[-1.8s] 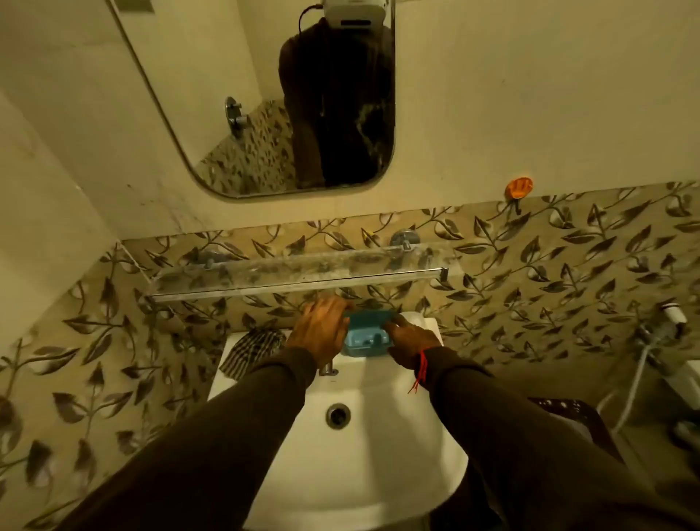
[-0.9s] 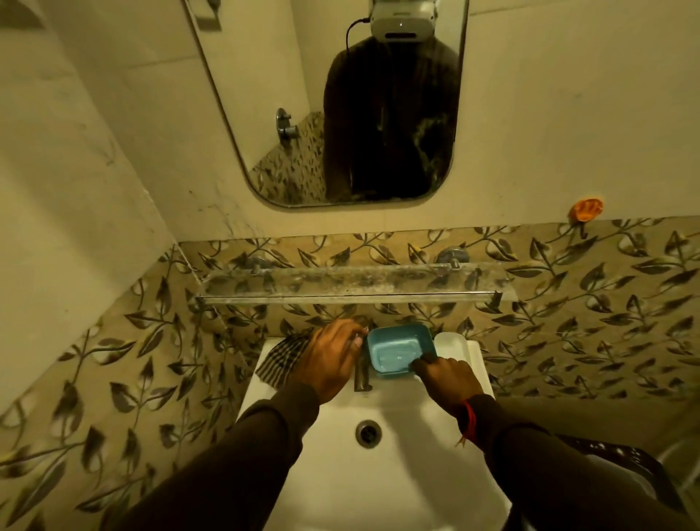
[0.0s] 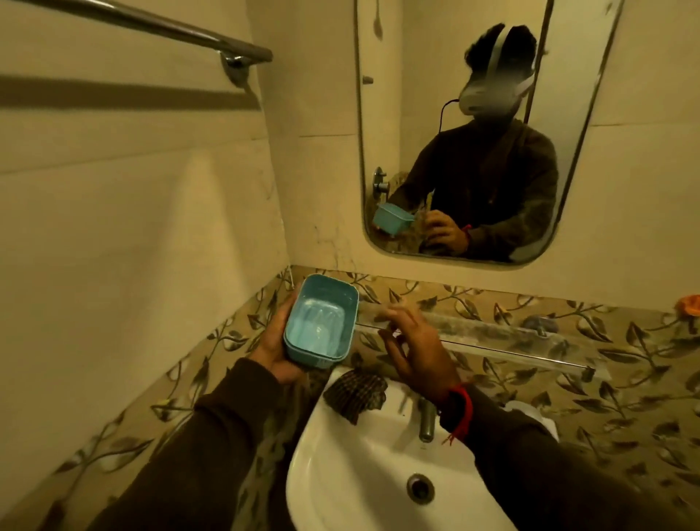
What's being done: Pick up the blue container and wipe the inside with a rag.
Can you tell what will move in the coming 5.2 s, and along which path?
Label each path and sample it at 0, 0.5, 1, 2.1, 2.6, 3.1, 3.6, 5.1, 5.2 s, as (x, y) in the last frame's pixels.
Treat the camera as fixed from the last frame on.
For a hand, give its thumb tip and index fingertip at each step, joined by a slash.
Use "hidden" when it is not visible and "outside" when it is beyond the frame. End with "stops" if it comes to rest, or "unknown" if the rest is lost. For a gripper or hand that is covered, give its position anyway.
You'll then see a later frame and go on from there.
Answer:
blue plastic container: (322, 320) (298, 297) (300, 303) (403, 322) (432, 331) (440, 328) (439, 335) (460, 324) (454, 314)
checkered rag: (355, 393) (346, 389) (342, 391) (394, 335) (413, 358) (426, 355) (436, 312) (451, 302) (441, 321)
left hand: (309, 289)/(341, 304) (277, 267)/(311, 278) (281, 273)/(313, 284) (375, 293)/(421, 305) (406, 307)/(453, 321) (410, 293)/(456, 309) (416, 300)/(457, 311) (437, 285)/(476, 293) (434, 284)/(477, 293)
right hand: (382, 334)/(375, 317) (362, 368)/(363, 367) (352, 386)/(357, 375) (390, 335)/(379, 311) (410, 371)/(395, 341) (423, 360)/(418, 336) (440, 312)/(436, 280) (456, 294)/(444, 271) (440, 316)/(429, 298)

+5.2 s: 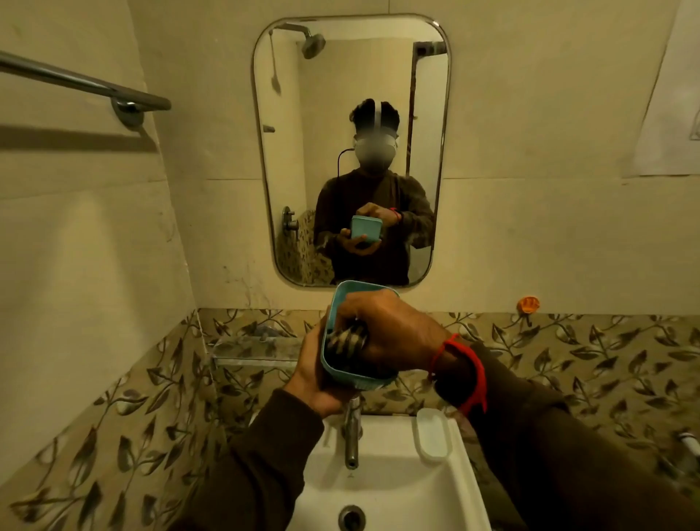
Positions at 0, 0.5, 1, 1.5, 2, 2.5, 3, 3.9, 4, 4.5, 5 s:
blue plastic container: (360, 334) (370, 350) (378, 358) (369, 353) (370, 356) (385, 357) (375, 355) (378, 347) (371, 352) (380, 352) (374, 341)
checkered rag: (349, 340) (374, 329) (388, 339) (379, 352) (381, 351) (393, 343) (384, 348) (386, 334) (394, 349) (386, 338) (387, 339)
left hand: (340, 309)/(376, 313) (344, 312)/(380, 328) (355, 326)/(392, 343) (352, 325)/(387, 341) (355, 325)/(389, 341) (365, 325)/(402, 344) (362, 316)/(394, 336) (379, 317)/(410, 327) (374, 324)/(405, 338) (378, 322)/(423, 347) (360, 306)/(396, 319)
right hand: (347, 336)/(336, 322) (373, 330)/(358, 301) (384, 337)/(373, 320) (389, 355)/(350, 346) (403, 347)/(366, 329) (392, 337)/(378, 314) (381, 337)/(369, 314) (400, 327)/(380, 308) (404, 342)/(385, 327) (389, 324)/(372, 300) (394, 339)/(382, 315)

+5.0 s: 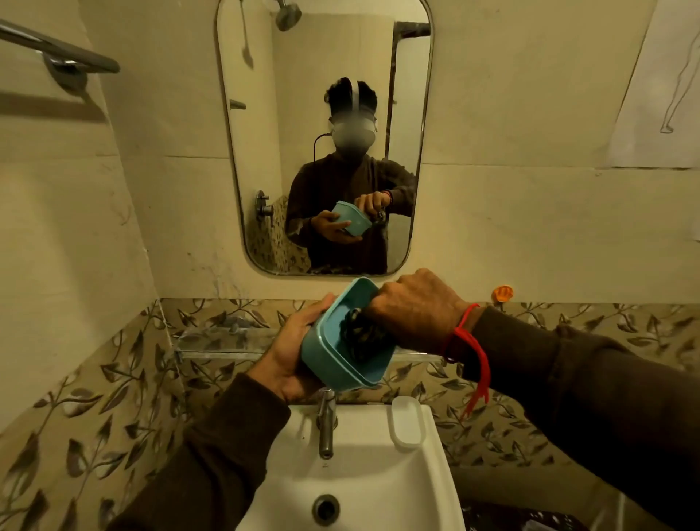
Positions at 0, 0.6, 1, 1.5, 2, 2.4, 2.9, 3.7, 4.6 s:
blue plastic container: (349, 334) (345, 331) (348, 337) (350, 345) (349, 335) (344, 340) (332, 344) (312, 338) (325, 354)
checkered rag: (363, 332) (365, 337) (374, 342) (387, 423) (367, 369) (381, 424) (381, 428) (343, 367) (337, 396)
left hand: (335, 297)/(372, 311) (323, 291)/(356, 296) (328, 292)/(351, 281) (324, 302)/(345, 290) (324, 295)/(347, 287) (319, 300)/(335, 286) (290, 301)/(323, 300) (271, 296)/(304, 292) (287, 312)/(315, 309)
right hand: (371, 331)/(358, 306) (359, 331)/(345, 292) (370, 341)/(362, 300) (352, 401)/(343, 370) (358, 370)/(343, 334) (345, 378)/(339, 355) (327, 403)/(312, 380) (346, 383)/(325, 351) (326, 400)/(316, 366)

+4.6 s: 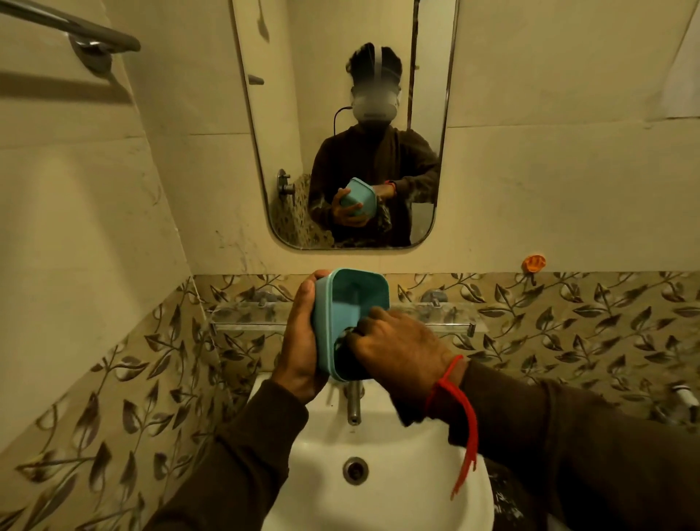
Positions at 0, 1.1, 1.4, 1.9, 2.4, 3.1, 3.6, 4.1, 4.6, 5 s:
blue plastic container: (351, 323) (358, 327) (360, 340) (359, 336) (365, 334) (368, 350) (364, 348) (373, 339) (368, 345) (356, 333)
checkered rag: (364, 362) (378, 350) (384, 379) (368, 367) (377, 370) (381, 390) (375, 399) (379, 357) (389, 398) (360, 393)
left hand: (313, 282)/(340, 281) (333, 302)/(376, 296) (334, 312)/(377, 309) (331, 307)/(373, 302) (339, 309)/(382, 307) (339, 309)/(377, 313) (330, 305)/(365, 310) (339, 300)/(381, 308) (341, 301)/(361, 299) (319, 302)/(357, 308)
right hand: (353, 366)/(343, 334) (348, 294)/(349, 279) (350, 320)/(340, 302) (343, 307)/(347, 283) (352, 334)/(350, 309) (362, 336)/(352, 309) (355, 374)/(340, 358) (363, 314)/(364, 294) (369, 360)/(368, 337) (344, 354)/(334, 352)

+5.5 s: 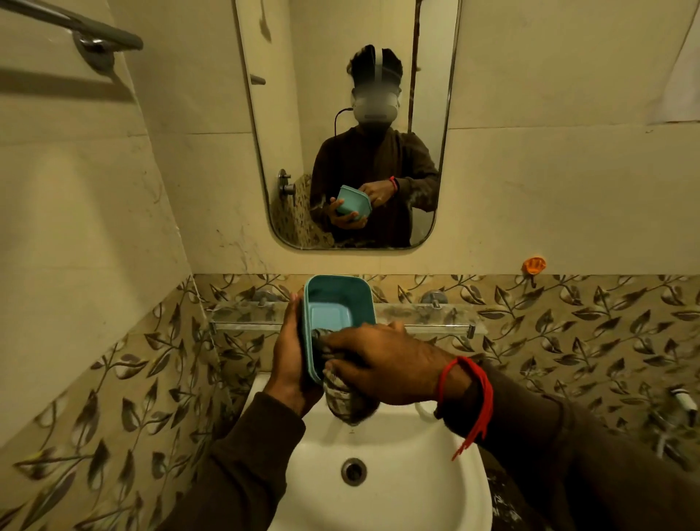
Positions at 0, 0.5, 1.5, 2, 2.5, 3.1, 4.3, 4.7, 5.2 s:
blue plastic container: (339, 325) (355, 340) (348, 343) (357, 351) (353, 353) (348, 350) (353, 320) (345, 306) (325, 297)
checkered rag: (346, 386) (354, 336) (345, 380) (358, 372) (350, 331) (359, 371) (364, 332) (350, 329) (339, 369)
left hand: (300, 294)/(349, 301) (313, 299)/(349, 299) (311, 310)/(359, 324) (341, 315)/(379, 329) (333, 315)/(372, 324) (332, 322)/(366, 331) (315, 277)/(348, 277) (306, 271)/(328, 268) (278, 269)/(335, 267)
right hand: (326, 358)/(311, 348) (377, 339)/(351, 304) (345, 384)/(311, 369) (340, 366)/(325, 351) (340, 289)/(346, 274) (335, 368)/(326, 355) (357, 336)/(339, 284) (342, 348)/(334, 316) (312, 311)/(303, 308)

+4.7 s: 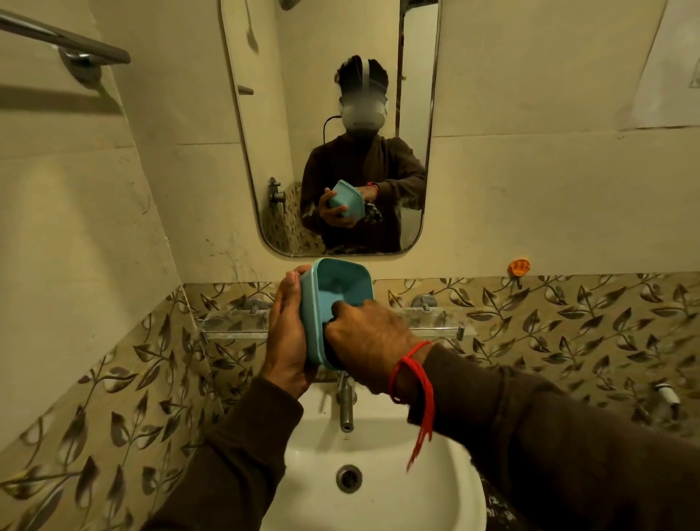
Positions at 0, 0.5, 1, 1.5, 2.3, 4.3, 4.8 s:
blue plastic container: (336, 312) (317, 303) (324, 325) (338, 324) (321, 307) (339, 315) (334, 325)
checkered rag: (341, 334) (331, 374) (361, 404) (352, 357) (355, 357) (369, 367) (347, 325)
left hand: (297, 278)/(319, 274) (269, 277)/(326, 274) (276, 290)/(307, 289) (294, 285)/(321, 284) (274, 273)/(315, 274) (300, 275)/(327, 273) (291, 283)/(317, 278)
right hand: (334, 353)/(325, 322) (304, 318)/(294, 315) (313, 365)/(301, 359) (333, 354)/(321, 325) (330, 325)/(316, 317) (342, 291)/(341, 268) unknown

